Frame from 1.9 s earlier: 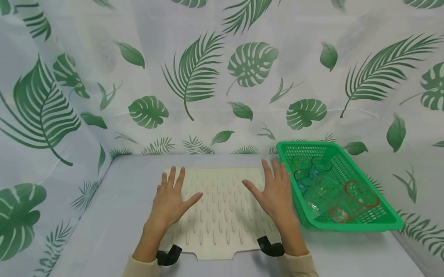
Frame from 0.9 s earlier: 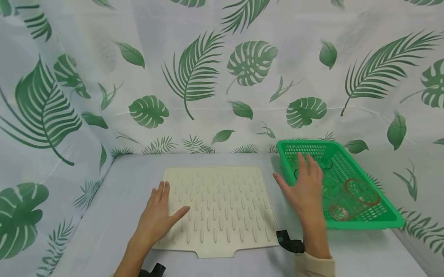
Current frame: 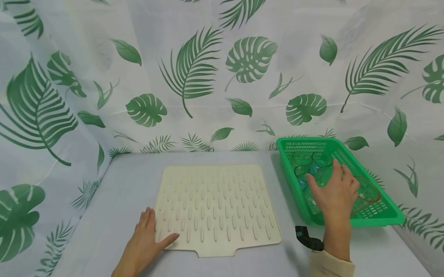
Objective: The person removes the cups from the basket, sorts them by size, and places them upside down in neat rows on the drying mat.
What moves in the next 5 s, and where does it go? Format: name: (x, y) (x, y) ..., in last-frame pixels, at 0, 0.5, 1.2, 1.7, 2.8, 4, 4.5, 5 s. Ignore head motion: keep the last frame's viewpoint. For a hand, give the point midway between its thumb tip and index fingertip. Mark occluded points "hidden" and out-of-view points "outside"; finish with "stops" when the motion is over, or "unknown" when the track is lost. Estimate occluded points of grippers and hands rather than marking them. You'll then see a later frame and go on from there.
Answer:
clear plastic cup: (322, 190) (322, 190) (322, 190) (322, 190) (319, 182) (299, 171) (277, 174) (264, 176)
left hand: (172, 221) (174, 230) (170, 234) unknown
right hand: (329, 166) (329, 169) (326, 176) (326, 180) (334, 175) (311, 162) (288, 163) (274, 166)

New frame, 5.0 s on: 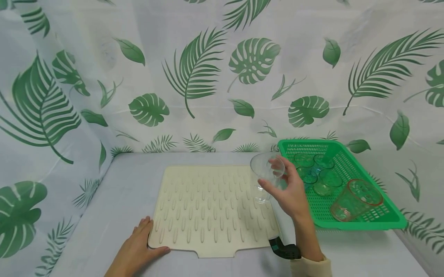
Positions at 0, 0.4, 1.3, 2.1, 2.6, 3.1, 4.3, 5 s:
clear plastic cup: (266, 177) (255, 181) (241, 188) (227, 197) (223, 200) (221, 202) (208, 197) (216, 195)
left hand: (169, 234) (170, 224) (212, 193) (226, 190) (226, 192) (227, 195) (215, 188) (204, 197)
right hand: (275, 168) (265, 171) (251, 178) (235, 188) (232, 191) (230, 195) (213, 213) (238, 196)

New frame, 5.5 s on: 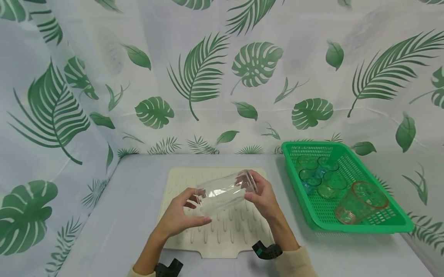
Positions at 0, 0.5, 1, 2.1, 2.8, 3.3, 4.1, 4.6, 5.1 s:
clear plastic cup: (223, 192) (231, 195) (234, 197) (205, 179) (188, 174) (186, 172) stops
left hand: (215, 205) (212, 205) (190, 210) (177, 228) stops
right hand: (248, 184) (248, 181) (244, 180) (211, 167) (195, 161) (193, 160) (193, 159) (197, 156) (200, 160)

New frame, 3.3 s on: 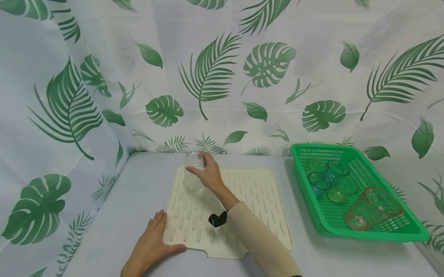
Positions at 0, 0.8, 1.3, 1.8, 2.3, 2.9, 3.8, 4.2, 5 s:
right hand: (202, 159) (201, 158) (205, 156) (209, 159) (214, 164) (233, 165) (288, 157) (322, 158) (382, 169)

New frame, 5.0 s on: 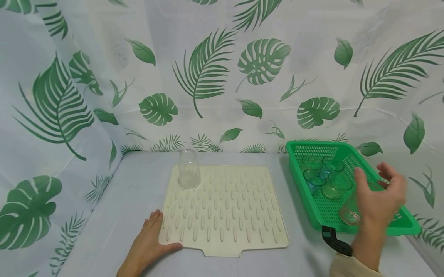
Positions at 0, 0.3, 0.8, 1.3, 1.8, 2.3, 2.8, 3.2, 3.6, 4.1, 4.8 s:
pink translucent cup with red rim: (357, 208) (357, 208) (357, 208) (357, 208) (357, 208) (366, 203) (366, 203) (367, 204) (367, 200) (366, 185) (341, 174)
right hand: (376, 165) (395, 171) (408, 182) (406, 191) (397, 192) (385, 189) (382, 193) (382, 195) (385, 190) (383, 177) (355, 164)

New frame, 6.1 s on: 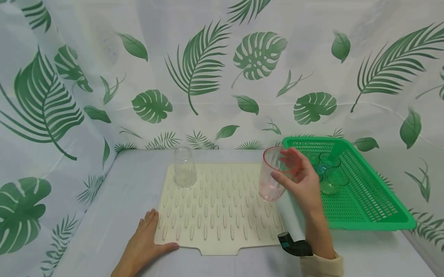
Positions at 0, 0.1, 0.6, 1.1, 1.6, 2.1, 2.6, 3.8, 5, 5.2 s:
pink translucent cup with red rim: (278, 173) (273, 174) (252, 179) (238, 185) (233, 187) (232, 188) (227, 191) (220, 197) (214, 185) (222, 181)
right hand: (288, 161) (282, 162) (259, 168) (245, 174) (240, 177) (239, 179) (236, 182) (230, 190) (235, 197) (244, 188)

